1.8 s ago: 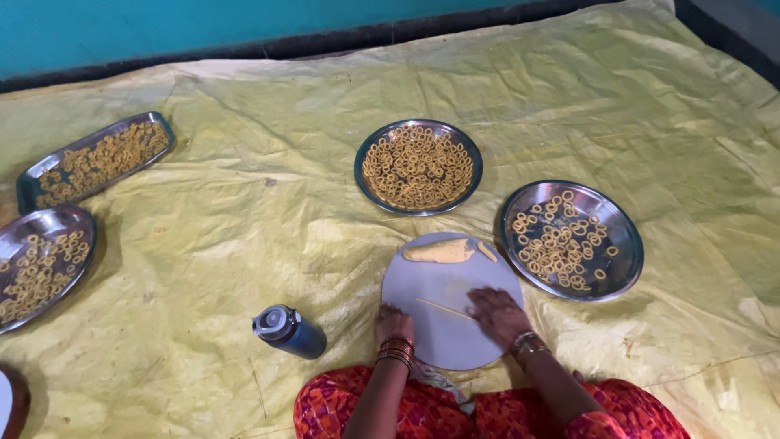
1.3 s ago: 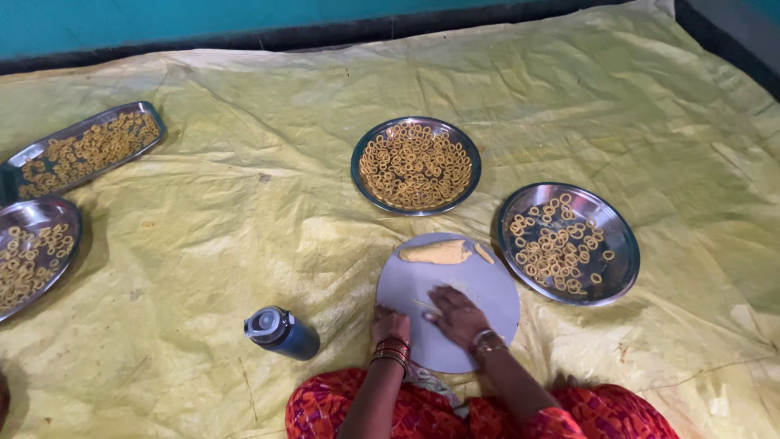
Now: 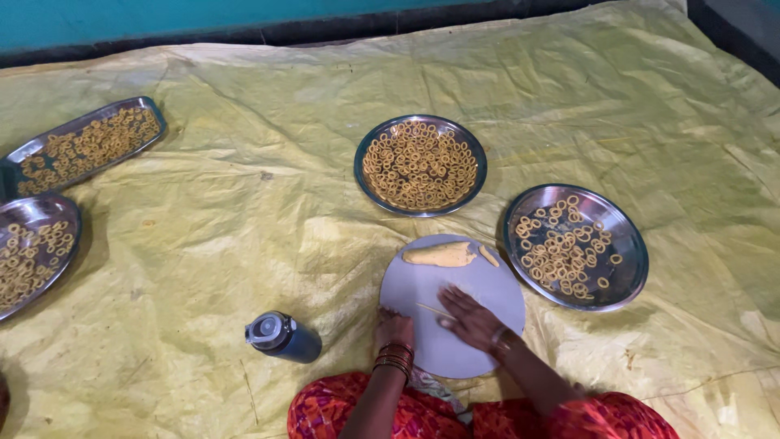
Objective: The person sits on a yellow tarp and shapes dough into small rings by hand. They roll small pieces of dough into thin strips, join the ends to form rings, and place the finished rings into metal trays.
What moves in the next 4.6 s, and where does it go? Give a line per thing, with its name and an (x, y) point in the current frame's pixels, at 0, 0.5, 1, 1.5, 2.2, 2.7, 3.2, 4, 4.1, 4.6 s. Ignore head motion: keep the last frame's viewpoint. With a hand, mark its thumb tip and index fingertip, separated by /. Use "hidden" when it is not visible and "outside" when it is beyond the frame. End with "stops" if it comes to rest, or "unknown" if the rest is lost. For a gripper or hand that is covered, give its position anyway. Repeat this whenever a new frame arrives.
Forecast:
thin dough strip: (444, 315) (453, 319) (453, 315) (452, 311) (453, 319) (440, 311) (486, 329) (447, 312) (441, 312) (462, 327)
left hand: (401, 325)/(398, 314) (403, 326)/(403, 321) (406, 324)/(408, 325) (409, 324)/(410, 323) (409, 328)/(413, 328) (407, 324)/(408, 324) (401, 315)/(396, 303) (405, 329)/(407, 328) (403, 325)/(406, 323) (410, 314)/(418, 304)
right hand: (442, 321)/(441, 293) (470, 343)/(465, 308) (419, 307)/(423, 277) (469, 338)/(466, 302) (460, 334)/(460, 309) (436, 319)/(449, 297) (425, 319)/(451, 290) (439, 288)/(462, 265) (438, 295)/(460, 270) (525, 319)/(513, 298)

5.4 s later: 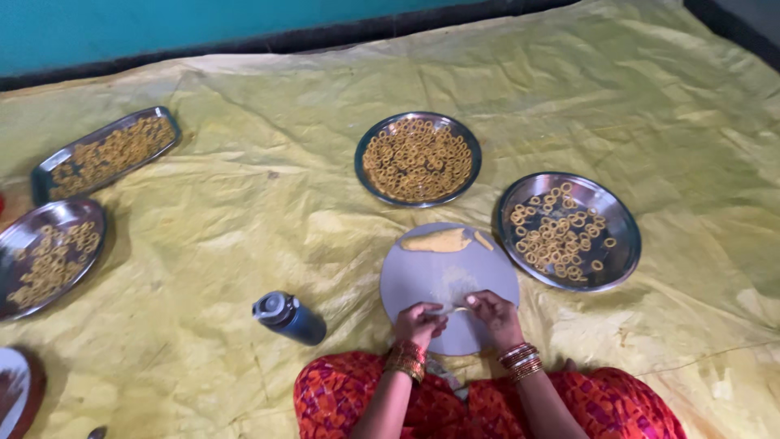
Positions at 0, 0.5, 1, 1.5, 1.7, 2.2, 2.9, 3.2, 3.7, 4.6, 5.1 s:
thin dough strip: (453, 310) (448, 308) (445, 308) (445, 315) (448, 318) (442, 315) (447, 301) (442, 313) (446, 303) (470, 309) (470, 308)
left hand: (443, 318)/(442, 309) (446, 305)/(445, 296) (445, 299)/(442, 293) (445, 316)/(447, 300) (447, 315)/(446, 299) (443, 317)/(439, 303) (438, 302)/(442, 296) (434, 321)/(439, 310) (437, 324)/(446, 306) (445, 320)/(453, 310) (443, 314)/(447, 310)
right hand: (472, 302)/(467, 300) (453, 325)/(452, 314) (456, 319)/(454, 309) (455, 318)/(452, 310) (457, 319)/(453, 310) (468, 317)/(463, 294) (462, 313)/(456, 310) (545, 281)/(538, 267) (451, 330)/(448, 321) (487, 298)/(476, 294) (480, 305)/(482, 298)

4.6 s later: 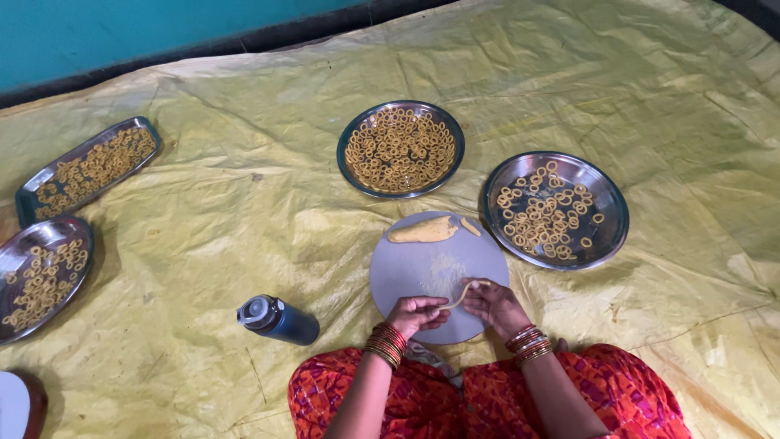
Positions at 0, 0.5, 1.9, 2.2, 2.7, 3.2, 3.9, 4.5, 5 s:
small dough ring: hidden hidden hidden (430, 305) (434, 306) (443, 304) (492, 280) hidden hidden
left hand: (437, 311)/(444, 301) (434, 306)/(438, 302) (444, 305)/(437, 293) (433, 309)/(437, 295) (439, 308)/(438, 297) (439, 302)/(440, 292) (442, 298)/(443, 291) (440, 305)/(439, 302) (439, 295)/(442, 289)
right hand: (476, 287)/(466, 283) (470, 294)/(472, 287) (448, 307)/(447, 299) (464, 297)/(460, 290) (466, 296)/(460, 294) (453, 305)/(447, 306) (488, 292)/(487, 271) (457, 314)/(450, 297) (464, 294)/(455, 283)

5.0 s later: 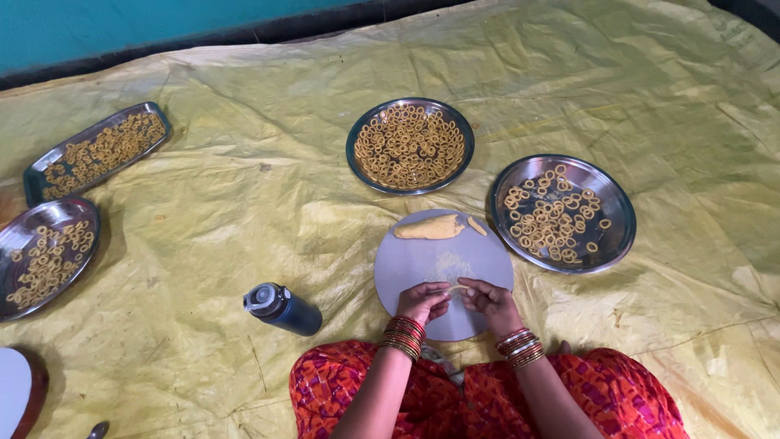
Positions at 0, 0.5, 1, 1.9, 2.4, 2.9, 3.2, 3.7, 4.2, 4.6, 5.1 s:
short dough piece: (477, 226) (477, 226) (477, 226) (477, 226) (477, 226) (477, 226) (477, 226) (477, 226) (477, 226) (477, 226) (463, 252)
left hand: (445, 293)/(447, 287) (444, 288)/(445, 285) (452, 300)/(454, 294) (452, 300)/(452, 287) (445, 298)/(443, 283) (445, 298)/(442, 282) (444, 298)/(442, 279) (442, 297)/(440, 280) (409, 321)/(397, 281) (397, 298)/(392, 281) (402, 301)/(396, 286)
right hand: (469, 293)/(461, 281) (458, 302)/(456, 297) (458, 303)/(458, 294) (462, 300)/(458, 293) (459, 301)/(455, 295) (467, 306)/(461, 277) (490, 311)/(456, 286) (461, 302)/(454, 298) (559, 271)/(555, 255) (478, 256)/(480, 236) (471, 260)/(469, 253)

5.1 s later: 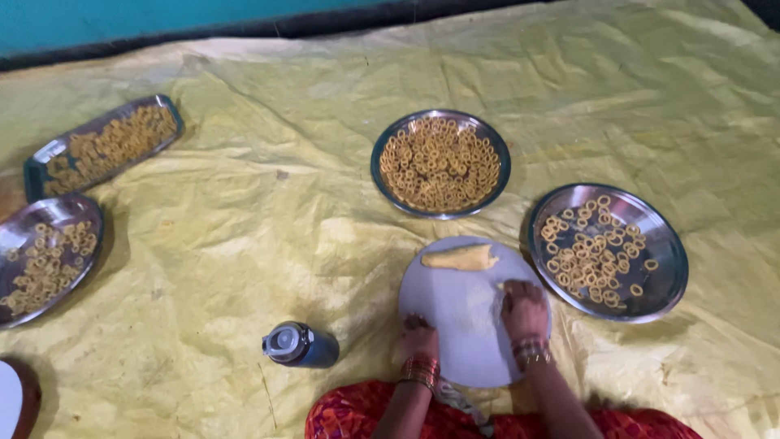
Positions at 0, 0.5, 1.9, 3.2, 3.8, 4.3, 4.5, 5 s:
short dough piece: (502, 287) (483, 304) (471, 300) hidden (462, 323) (497, 342) (476, 316) (467, 306)
right hand: (509, 295)/(506, 286) (477, 305)/(509, 276) (459, 297)/(494, 267) (473, 290)/(507, 266) (448, 344)/(470, 303) (442, 364)/(460, 315) (437, 325)/(463, 285) (445, 311)/(474, 278)

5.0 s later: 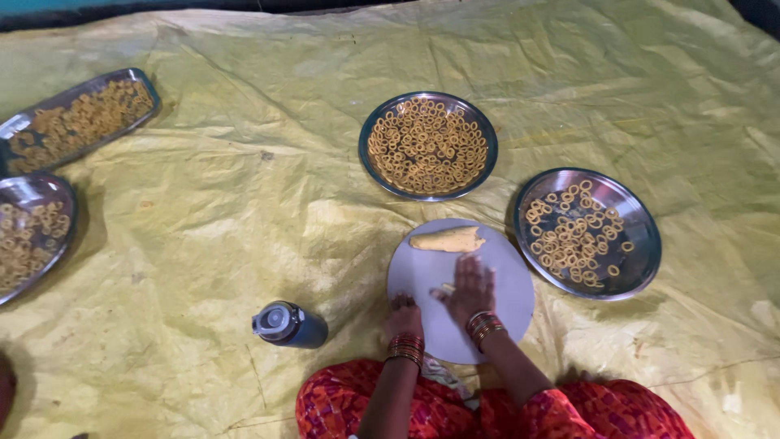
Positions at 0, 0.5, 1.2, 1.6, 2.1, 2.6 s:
short dough piece: (455, 289) (460, 291) (468, 284) (471, 322) (473, 297) (471, 322)
right hand: (432, 295)/(460, 261) (444, 303)/(470, 270) (456, 283)/(487, 253) (463, 366)/(481, 320) (456, 304)/(492, 275) (470, 333)/(490, 294)

